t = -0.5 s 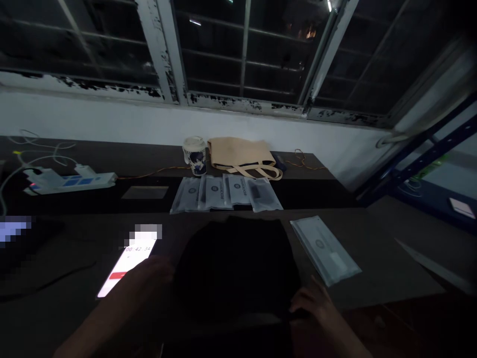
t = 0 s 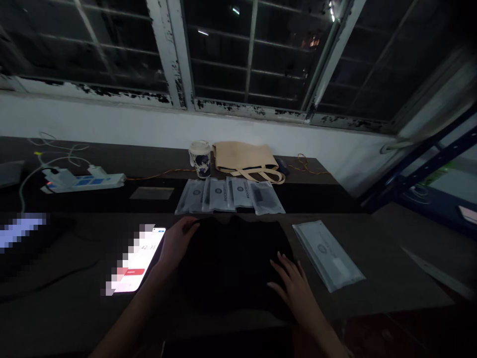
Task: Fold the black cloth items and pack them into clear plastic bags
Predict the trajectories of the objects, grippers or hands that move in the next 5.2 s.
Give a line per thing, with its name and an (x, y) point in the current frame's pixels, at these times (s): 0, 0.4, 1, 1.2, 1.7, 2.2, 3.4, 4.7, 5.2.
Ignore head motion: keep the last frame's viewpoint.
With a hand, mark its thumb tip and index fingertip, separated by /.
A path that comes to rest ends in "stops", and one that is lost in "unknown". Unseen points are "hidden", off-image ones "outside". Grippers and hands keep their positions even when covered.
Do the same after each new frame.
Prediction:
black cloth: (236, 265) (238, 266) (241, 262) (241, 262) (239, 263) (241, 265) (235, 246) stops
left hand: (198, 224)/(198, 223) (198, 236)/(198, 225) (241, 238)/(240, 221) (238, 269)/(242, 241) (213, 311)/(223, 276) (188, 281)/(192, 274) (189, 235)/(182, 237) (192, 247)/(193, 239) (189, 254)/(187, 254)
right hand: (269, 281)/(269, 262) (269, 256)/(269, 249) (259, 231)/(268, 219) (255, 256)/(261, 233) (276, 317)/(273, 281) (308, 285)/(300, 275) (281, 226)/(281, 225) stops

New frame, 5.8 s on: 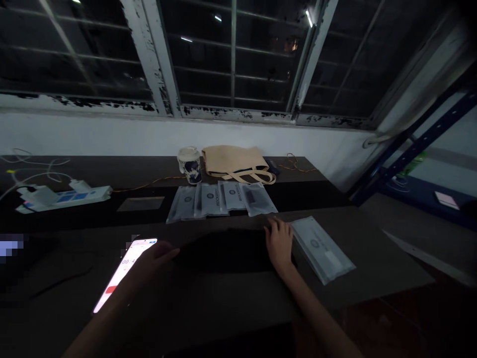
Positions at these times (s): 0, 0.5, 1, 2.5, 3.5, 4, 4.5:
black cloth: (226, 251) (254, 251) (250, 250) (238, 258) (230, 234) (226, 252) (250, 267)
clear plastic bag with logo: (322, 249) (322, 249) (322, 249) (322, 249) (322, 249) (316, 244) (262, 238)
left hand: (180, 251)/(173, 254) (253, 234)/(256, 227) (247, 264)/(250, 260) (234, 247)/(243, 239) (228, 244)/(239, 232) (214, 263)/(228, 240) (243, 275)/(261, 264)
right hand: (264, 230)/(265, 223) (270, 232)/(250, 230) (270, 241)/(271, 248) (239, 286)/(222, 277) (239, 260)/(230, 252) (304, 249)/(299, 246) (261, 252)/(254, 252)

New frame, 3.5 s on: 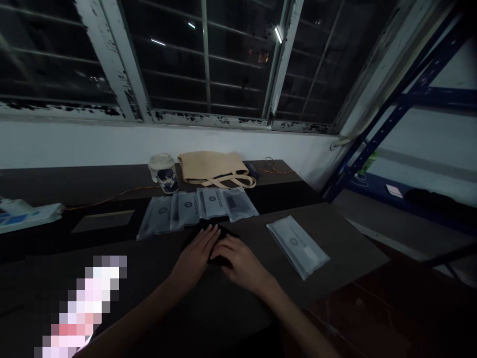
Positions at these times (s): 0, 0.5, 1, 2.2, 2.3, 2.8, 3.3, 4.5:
black cloth: (210, 245) (208, 264) (233, 277) (242, 261) hidden hidden hidden hidden
clear plastic bag with logo: (297, 247) (296, 244) (244, 245) (251, 240) (248, 245) (243, 265) (239, 290) (235, 272)
left hand: (209, 256)/(220, 241) (195, 278)/(210, 251) (227, 287)/(244, 271) (241, 265)/(253, 258) unknown
right hand: (220, 271)/(210, 264) (285, 250)/(281, 247) (244, 258)/(237, 260) (248, 254)/(240, 242) (247, 259)/(240, 245) (244, 273)/(242, 263) (212, 246)/(212, 245) (219, 232)/(217, 233)

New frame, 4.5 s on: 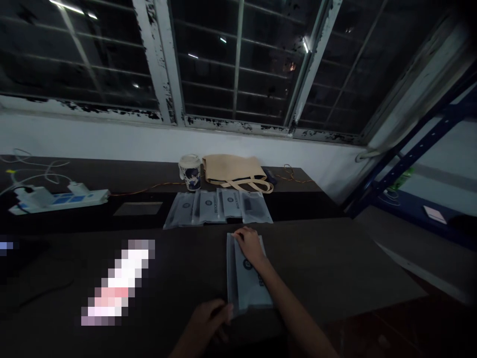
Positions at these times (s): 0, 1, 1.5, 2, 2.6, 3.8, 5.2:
clear plastic bag with logo: (249, 272) (244, 274) (165, 267) (152, 211) (167, 211) stops
clear plastic bag with logo: (181, 210) (181, 210) (181, 210) (181, 210) (184, 207) (251, 273) (279, 266)
left hand: (231, 302)/(228, 319) (239, 258)/(230, 242) (170, 259)/(164, 260) (159, 202)/(159, 202) (182, 208)/(177, 215) (230, 264)/(224, 281) (191, 277)/(188, 259)
right hand: (236, 232)/(234, 232) (250, 262)/(252, 246) (213, 281)/(226, 256) (216, 283)/(224, 261) (217, 281)/(220, 266) (243, 304)/(239, 325) (290, 249)/(296, 246)

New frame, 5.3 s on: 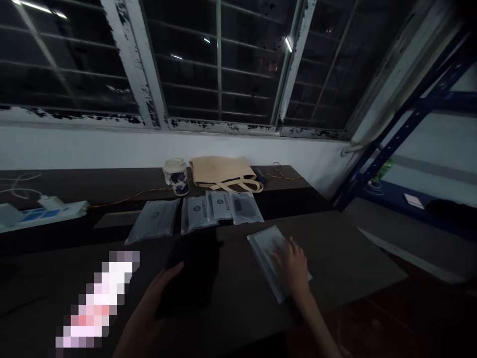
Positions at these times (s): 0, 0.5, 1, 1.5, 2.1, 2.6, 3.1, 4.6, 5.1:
clear plastic bag with logo: (277, 261) (284, 260) (290, 261) stops
black cloth: (188, 277) (232, 268) (197, 283) (205, 277) (216, 243) (217, 278) (218, 280) (208, 295) (208, 295)
right hand: (274, 252)/(284, 240) (265, 263)/(277, 248) (258, 267)/(259, 258) (255, 269)/(253, 268) (268, 239)/(267, 235) (254, 277)/(254, 261) (237, 266)/(241, 244) (169, 262)/(170, 253) (162, 262)/(165, 252)

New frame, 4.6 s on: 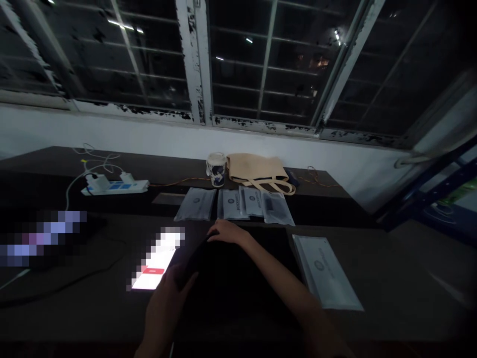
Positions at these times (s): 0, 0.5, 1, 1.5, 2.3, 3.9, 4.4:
black cloth: (238, 280) (239, 281) (241, 276) (240, 277) (240, 278) (249, 281) (243, 256)
left hand: (193, 273)/(186, 268) (191, 269)/(190, 265) (193, 244)/(194, 249) (195, 269)/(191, 263) (187, 273)/(188, 267) unknown
right hand: (208, 242)/(208, 235) (203, 240)/(205, 233) (204, 240)/(205, 234) (205, 239)/(204, 236) (204, 228)/(204, 230) (317, 317)/(307, 304) (288, 237)/(286, 239)

